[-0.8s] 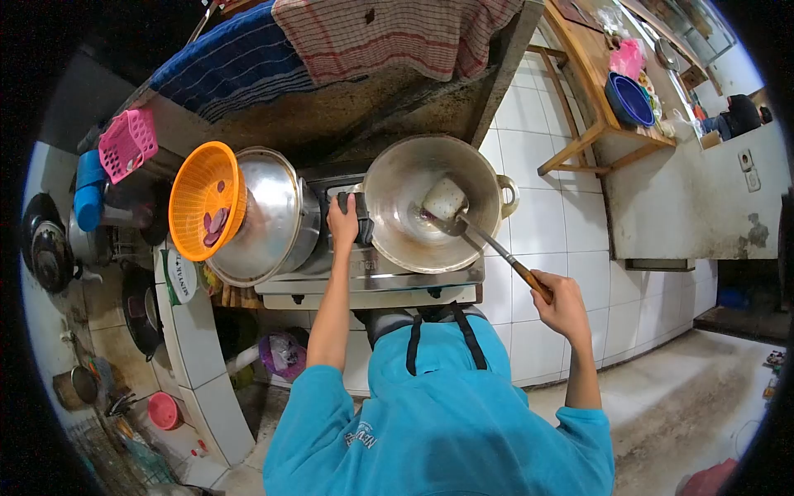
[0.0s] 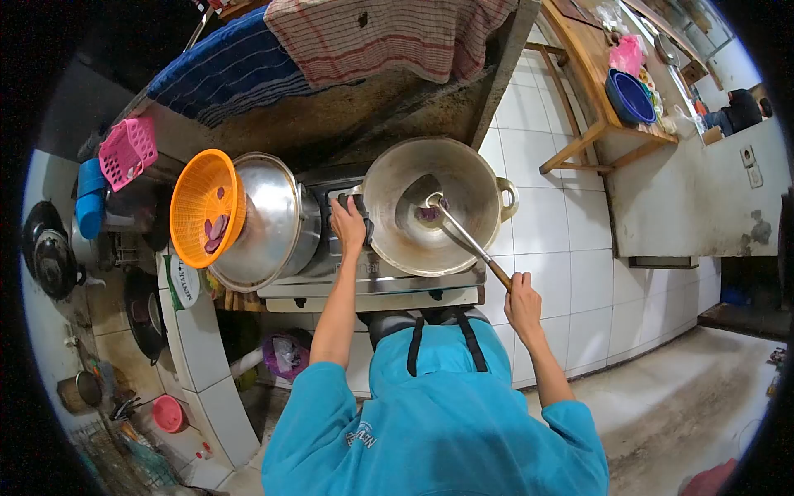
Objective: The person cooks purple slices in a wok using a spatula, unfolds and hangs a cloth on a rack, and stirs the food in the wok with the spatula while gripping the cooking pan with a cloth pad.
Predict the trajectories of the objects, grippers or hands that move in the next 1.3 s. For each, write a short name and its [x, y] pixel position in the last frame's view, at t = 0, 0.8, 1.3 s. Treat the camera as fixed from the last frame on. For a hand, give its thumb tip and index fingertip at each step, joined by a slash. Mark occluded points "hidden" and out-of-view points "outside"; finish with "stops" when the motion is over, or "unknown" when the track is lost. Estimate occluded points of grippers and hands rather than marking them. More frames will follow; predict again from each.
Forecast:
metal spatula with wooden handle: [462, 232] [459, 230] [445, 221]
dark cloth pad: [359, 215] [340, 216] [330, 274]
left hand: [350, 196]/[338, 198] [327, 210]/[315, 211] [312, 269]/[305, 270]
right hand: [512, 291]/[517, 284] [500, 284]/[514, 275] [484, 258]/[496, 244]

